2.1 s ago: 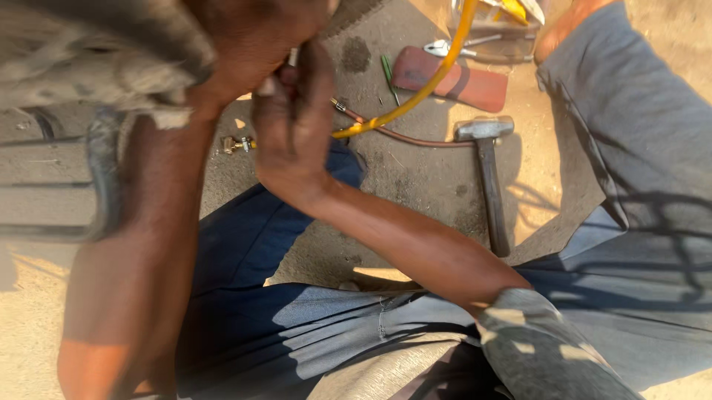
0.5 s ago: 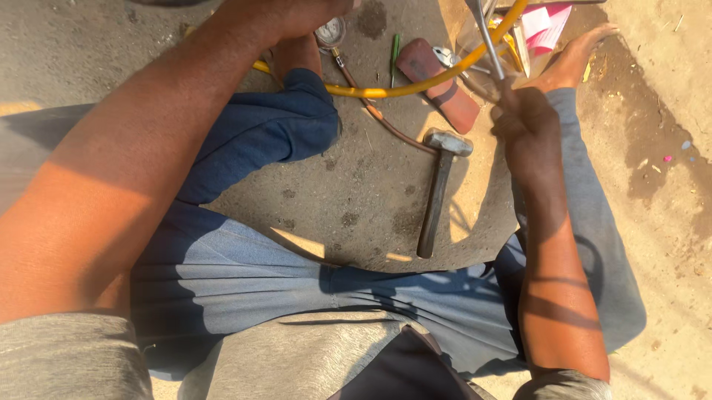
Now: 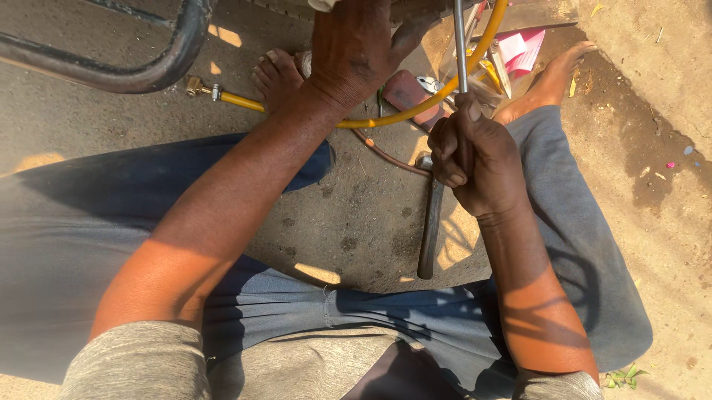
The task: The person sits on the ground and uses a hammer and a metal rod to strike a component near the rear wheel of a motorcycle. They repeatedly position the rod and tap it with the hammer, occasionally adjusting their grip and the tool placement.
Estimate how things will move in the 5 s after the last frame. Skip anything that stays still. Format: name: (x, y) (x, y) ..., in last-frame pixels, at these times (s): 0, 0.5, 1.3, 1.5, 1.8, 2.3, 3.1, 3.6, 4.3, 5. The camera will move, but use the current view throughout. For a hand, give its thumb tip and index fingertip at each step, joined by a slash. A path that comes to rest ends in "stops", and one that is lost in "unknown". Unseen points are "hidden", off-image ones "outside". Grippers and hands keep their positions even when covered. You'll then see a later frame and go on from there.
short tire lever with reddish-brown handle: (462, 83) (457, 63) (416, 54) (364, 49) (363, 79) (362, 107) (386, 171) (403, 118) (368, 48) (303, 8)
long metal rod with dark brown handle: hidden hidden hidden hidden hidden (280, 33) (358, 138) stops
motorcycle rear wheel with black tire: hidden outside outside outside outside outside (380, 9) outside outside outside
left hand: (429, 22)/outside outside (421, 13)/outside (388, 26)/outside (368, 20)/outside (280, 49)/(257, 43) (367, 43)/outside (361, 35)/(354, 20) (414, 28)/(400, 5) outside
right hand: (477, 99)/(453, 130) (453, 97)/(466, 64) (422, 74)/(399, 55) (353, 73)/(345, 65) outside (379, 125)/(376, 116) (404, 183)/(389, 179) (408, 146)/(410, 129) (366, 77)/(349, 78) (294, 36)/outside

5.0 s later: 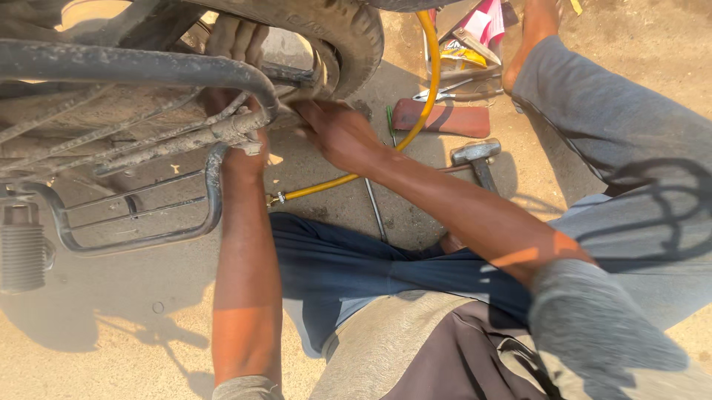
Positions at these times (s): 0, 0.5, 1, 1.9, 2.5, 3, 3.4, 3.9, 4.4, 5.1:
short tire lever with reddish-brown handle: (294, 111) (380, 106) (336, 109) (348, 136) (369, 102) (304, 101) (346, 97) (412, 91) (380, 92) (334, 102)
motorcycle rear wheel with black tire: (306, 33) (274, 27) (255, 32) (308, 42) (266, 26) (235, 40) (265, 11) (377, 8) outside (250, 8)
left hand: (255, 102)/(249, 87) (353, 77)/(325, 49) (337, 71)/(319, 71) (300, 108)/(285, 118) (347, 83)/(314, 60) (328, 104)/(304, 97) (304, 133)/(285, 121) (380, 68)/(339, 40) (373, 52)/(347, 31) (324, 85)/(300, 69)
right hand: (298, 130)/(291, 100) (392, 123)/(388, 108) (326, 100)/(320, 118) (352, 154)/(348, 127) (352, 101)/(352, 87) (274, 107)/(289, 102) (279, 132)/(284, 119) (413, 109)/(414, 93) (371, 94)/(367, 79) (305, 92)/(303, 93)

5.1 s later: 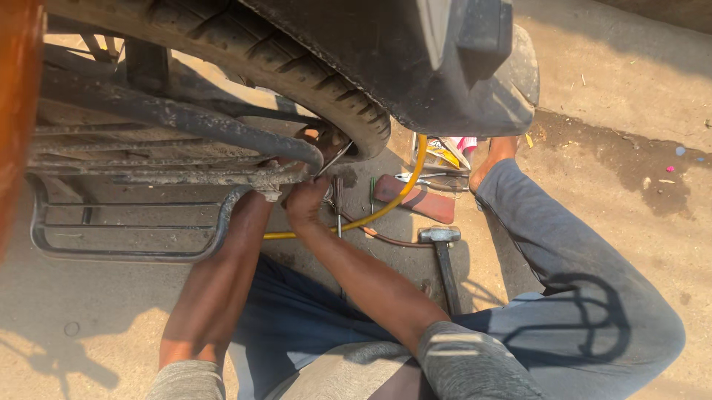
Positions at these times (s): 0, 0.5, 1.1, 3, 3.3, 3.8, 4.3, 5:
short tire lever with reddish-brown handle: (326, 167) (315, 174) (331, 178) (377, 234) (377, 234) (377, 234) (383, 241) (410, 152)
motorcycle rear wheel with black tire: (278, 78) (266, 102) (305, 77) outside outside (375, 77) (375, 77) (359, 121)
left hand: (322, 152)/(303, 132) (328, 156)/(319, 136) (313, 149)/(303, 141) unknown
right hand: (305, 154)/(302, 154) (288, 169)/(280, 172) (306, 184)/(308, 180) (397, 81)/(377, 93) outside (381, 186)/(385, 179) (390, 233)/(392, 226) (432, 183)/(435, 167)

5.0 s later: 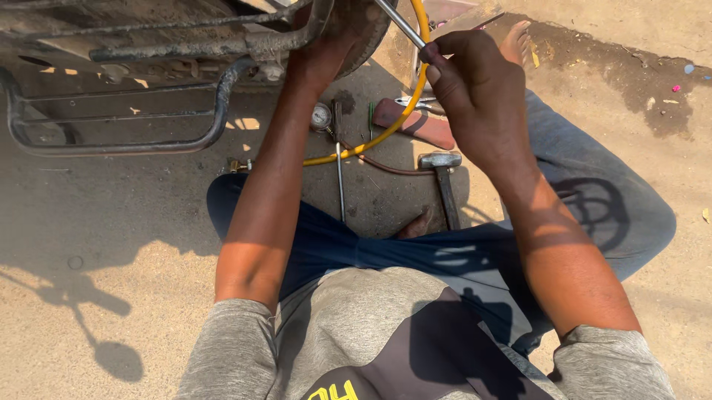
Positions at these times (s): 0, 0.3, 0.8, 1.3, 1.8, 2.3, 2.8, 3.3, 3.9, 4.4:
short tire lever with reddish-brown handle: (416, 39) (392, 21) (362, 8) (315, 4) (342, 17) (367, 28) (388, 38) (398, 34) (337, 68) hidden
motorcycle rear wheel with black tire: (356, 33) (349, 14) outside outside outside outside outside outside outside outside
left hand: (364, 26)/(348, 20) outside (365, 3)/outside (305, 33)/(293, 11) (308, 4)/outside (331, 32)/(304, 0) (314, 61)/(293, 36) (376, 19)/(368, 2) (351, 54)/(340, 34) (339, 26)/outside
right hand: (438, 77)/(442, 59) (399, 53)/(410, 17) (372, 45)/(371, 14) (285, 73)/(299, 46) (290, 38)/(301, 1) (304, 33)/outside (397, 67)/(400, 52) (419, 41)/(400, 49) (323, 83)/(320, 86) (283, 29)/(277, 26)

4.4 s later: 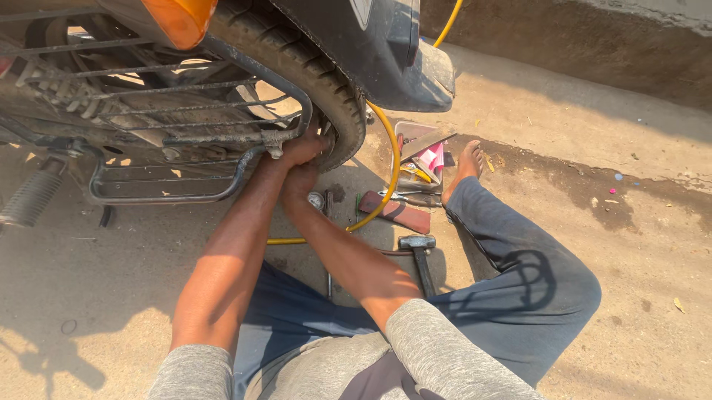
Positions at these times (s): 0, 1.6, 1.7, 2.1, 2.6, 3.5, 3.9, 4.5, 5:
short tire lever with reddish-brown handle: hidden hidden hidden (369, 188) (355, 172) hidden hidden (298, 181) (304, 180)
motorcycle rear wheel with black tire: (295, 83) hidden hidden hidden (329, 133) (262, 100) (262, 108) (253, 124) (258, 129)
left hand: (333, 139)/(325, 105) (277, 236)/(272, 235) (274, 232)/(268, 222) (328, 186)/(316, 175) (345, 150)/(317, 138) (316, 171)/(315, 150) (324, 187)/(305, 171) (294, 140)/(292, 132) (282, 135)/(281, 129)

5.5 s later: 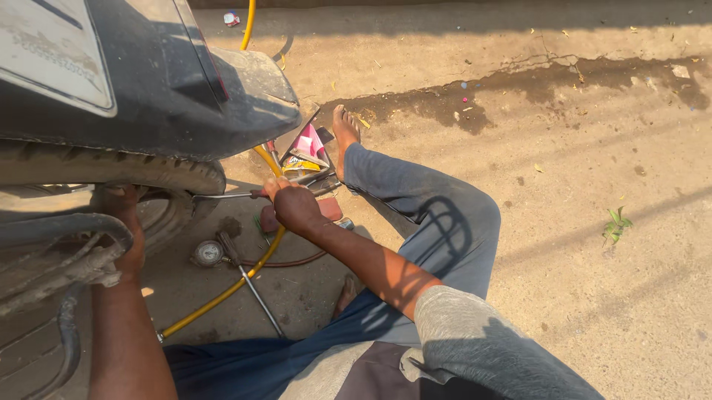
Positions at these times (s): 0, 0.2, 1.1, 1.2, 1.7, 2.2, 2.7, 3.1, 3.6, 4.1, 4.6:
short tire lever with reddish-brown handle: (245, 196) (259, 225) (268, 265) (268, 265) (274, 268) (278, 263) (273, 226) (240, 196) (224, 186) (212, 182) (186, 193)
motorcycle rear wheel with black tire: (133, 178) (134, 167) (111, 156) (142, 158) (211, 163) (223, 177) (188, 149) (168, 144) (167, 142) (130, 128) (127, 130)
left hand: (129, 184)/(114, 168) (171, 201)/(153, 199) (222, 170)/(193, 156) (225, 168)/(192, 153) (236, 175)/(213, 169) (232, 174)/(224, 176) (235, 178)/(218, 168) (216, 165)/(209, 155) (209, 153)/(200, 138) (213, 154)/(201, 144) (212, 158)/(205, 153)
right hand: (271, 203)/(268, 195) (285, 220)/(284, 216) (225, 90)/(204, 86) (221, 94)/(205, 90) (264, 249)/(263, 239) (290, 238)/(284, 238) (291, 227)/(296, 216) (263, 201)/(257, 189) (254, 191)/(248, 175) (227, 189)/(231, 173) (214, 187)/(204, 181)

